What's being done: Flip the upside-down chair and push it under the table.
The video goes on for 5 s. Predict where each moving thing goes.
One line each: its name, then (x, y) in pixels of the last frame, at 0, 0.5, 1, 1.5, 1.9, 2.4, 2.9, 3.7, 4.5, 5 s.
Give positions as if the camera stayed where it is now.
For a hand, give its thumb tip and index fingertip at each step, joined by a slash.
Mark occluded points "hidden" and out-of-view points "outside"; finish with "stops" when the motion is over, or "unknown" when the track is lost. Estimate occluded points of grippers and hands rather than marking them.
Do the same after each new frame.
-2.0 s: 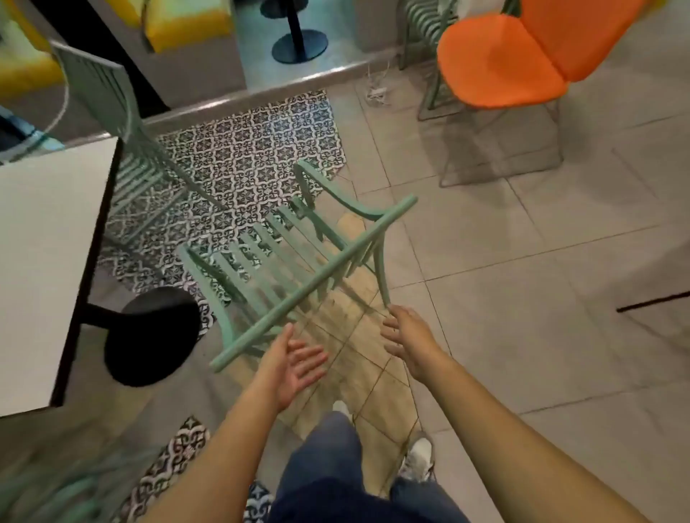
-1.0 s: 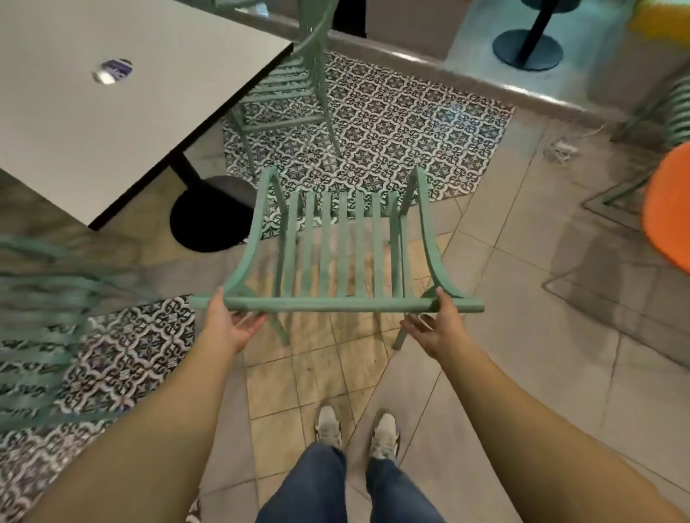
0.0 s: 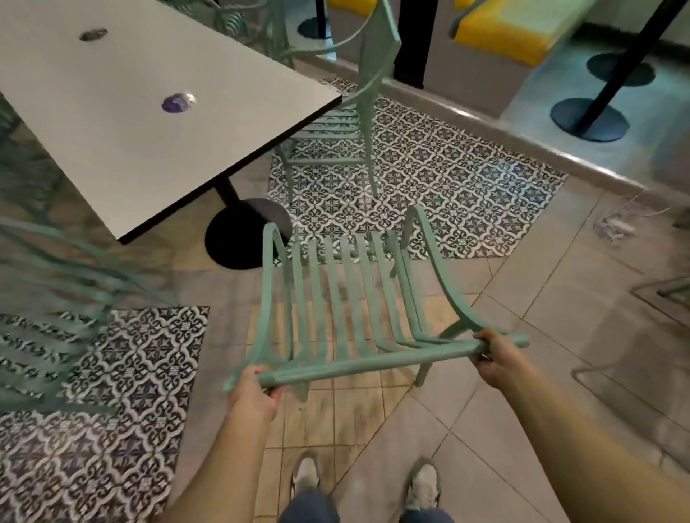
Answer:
mint green slatted armchair: (350, 318) (353, 297) (351, 274) (360, 264) (358, 266) (359, 264) (343, 255) (300, 224) (282, 210) (280, 213)
left hand: (265, 366)/(268, 365) (297, 358)/(296, 354) (327, 328)/(327, 324) (355, 310)/(349, 320) (353, 315)/(349, 328) (398, 288)/(371, 301) (378, 274)/(354, 294) (317, 226)/(301, 242) (280, 207)/(270, 218) (275, 211)/(264, 224)
right hand: (469, 335)/(475, 338) (469, 269)/(477, 267) (457, 221)/(462, 221) (461, 203)/(463, 202) (457, 196)/(458, 199) (465, 212)/(449, 211) (441, 199)/(428, 203) (375, 165)/(375, 166) (341, 149)/(346, 151) (338, 156)/(344, 157)

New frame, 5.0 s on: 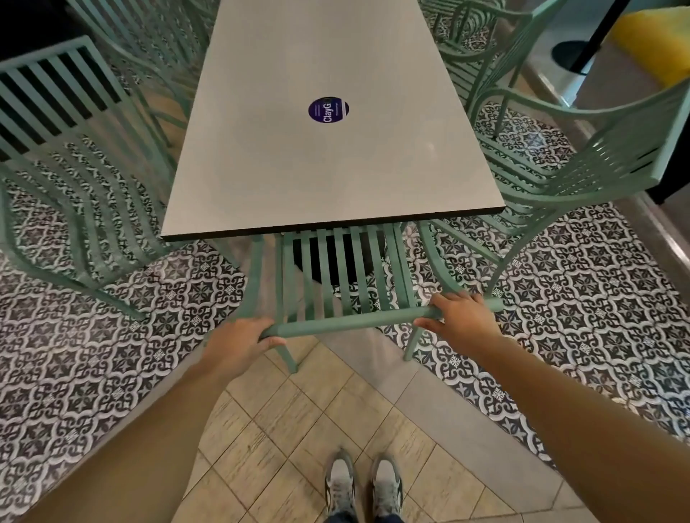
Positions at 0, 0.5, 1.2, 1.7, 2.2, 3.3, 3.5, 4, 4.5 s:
mint green slatted armchair: (345, 280) (343, 284) (344, 285) (446, 264) stops
mint green slatted armchair: (550, 189) (550, 189) (550, 189) (550, 189) (550, 189) (550, 189) (545, 159) (529, 176) (534, 171)
left hand: (287, 336)/(272, 335) (285, 337)/(270, 332) (308, 333)/(299, 313) (531, 273)/(522, 253) outside outside/(686, 109) outside/(654, 137) (678, 136)/(650, 154) (680, 117)/(671, 142)
right hand: (414, 319)/(429, 314) (412, 320)/(428, 314) (425, 323)/(435, 310) (616, 309)/(632, 288) outside outside outside outside/(671, 114) outside/(670, 96)

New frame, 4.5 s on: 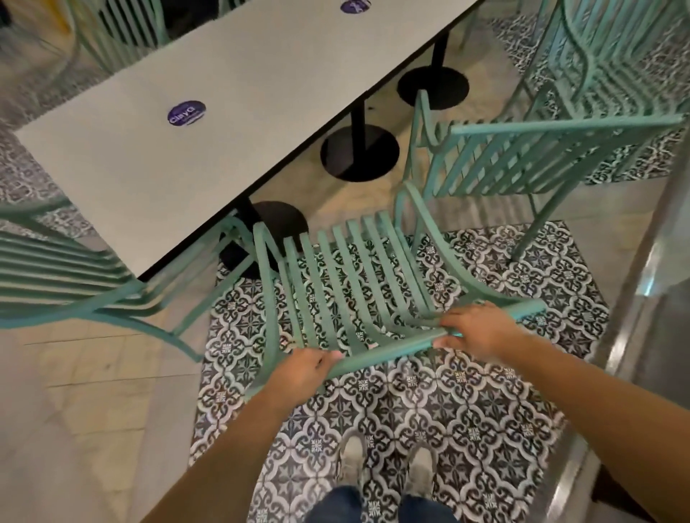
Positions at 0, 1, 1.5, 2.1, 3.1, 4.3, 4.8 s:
mint green slatted armchair: (356, 300) (364, 289) (375, 290) (379, 276) (367, 265) (361, 227) (361, 227)
mint green slatted armchair: (501, 162) (501, 162) (501, 162) (501, 162) (501, 162) (486, 159) (485, 167)
left hand: (339, 349)/(331, 369) (319, 369)/(319, 386) (352, 363)/(355, 371) (385, 347)/(393, 355) (384, 319)/(384, 317) (472, 110)/(470, 131) (458, 130)/(455, 139)
right hand: (434, 340)/(435, 331) (515, 223)/(514, 234) (504, 229)/(510, 229) (515, 200)/(511, 201) (492, 185)/(495, 185) (642, 105)/(631, 116) (621, 118)/(618, 124)

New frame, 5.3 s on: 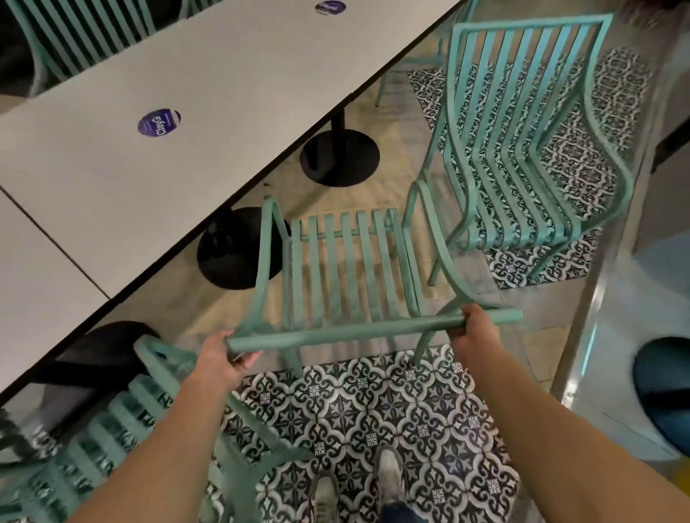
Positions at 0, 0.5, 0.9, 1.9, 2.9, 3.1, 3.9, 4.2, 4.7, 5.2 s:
mint green slatted armchair: (135, 453) (135, 453) (135, 453) outside (149, 507) (150, 496) (154, 471) (159, 469) (165, 461) (161, 457)
mint green slatted armchair: (350, 283) (358, 259) stops
left hand: (237, 331)/(244, 335) (249, 287)/(260, 295) (282, 373)/(283, 388) outside outside outside outside outside outside outside
right hand: (456, 305)/(461, 308) (455, 268)/(456, 270) (426, 319)/(425, 335) outside outside (211, 521)/outside (225, 457)/(232, 458) (226, 449)/(234, 445) (233, 434)/(244, 430) (228, 436)/(231, 438)

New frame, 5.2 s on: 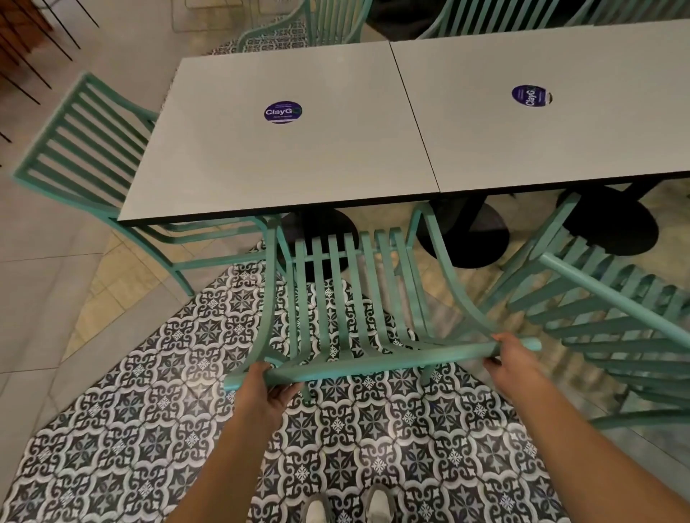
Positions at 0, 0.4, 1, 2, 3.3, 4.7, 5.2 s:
mint green slatted armchair: (609, 307) (609, 307) (609, 307) (615, 313) (627, 323) (650, 310) (639, 288)
left hand: (277, 361)/(277, 368) (273, 364)/(276, 371) (349, 331)/(337, 304) (668, 336)/(640, 307) outside outside outside/(681, 324)
right hand: (489, 337)/(490, 340) (490, 334)/(489, 339) (619, 416)/(647, 402) outside outside outside outside

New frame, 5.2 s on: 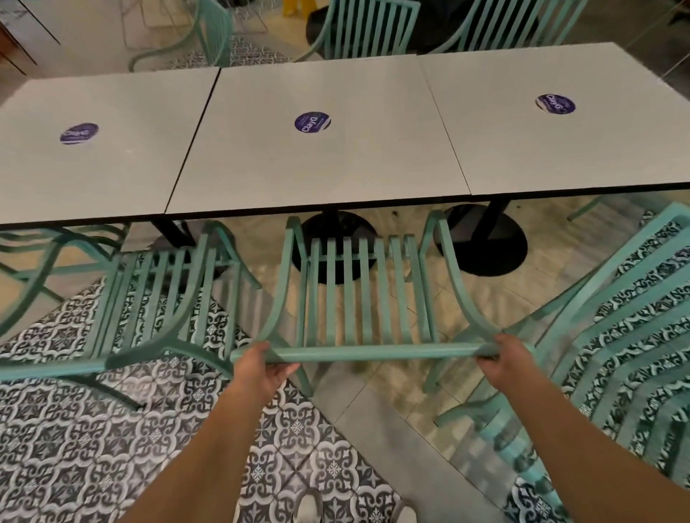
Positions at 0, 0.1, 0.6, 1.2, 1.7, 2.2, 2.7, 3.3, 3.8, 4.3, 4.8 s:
mint green slatted armchair: (364, 311) (365, 311) (368, 305) (369, 304) (459, 268) stops
left hand: (275, 346)/(279, 349) (275, 343)/(279, 346) (285, 342)/(287, 347) (287, 342)/(290, 346) (387, 380)/(390, 393) (645, 442)/(629, 422) outside outside outside outside outside
right hand: (489, 333)/(491, 334) (489, 331)/(492, 332) (496, 325)/(500, 329) (497, 319)/(497, 325) (534, 396)/(537, 388) outside outside outside outside outside outside

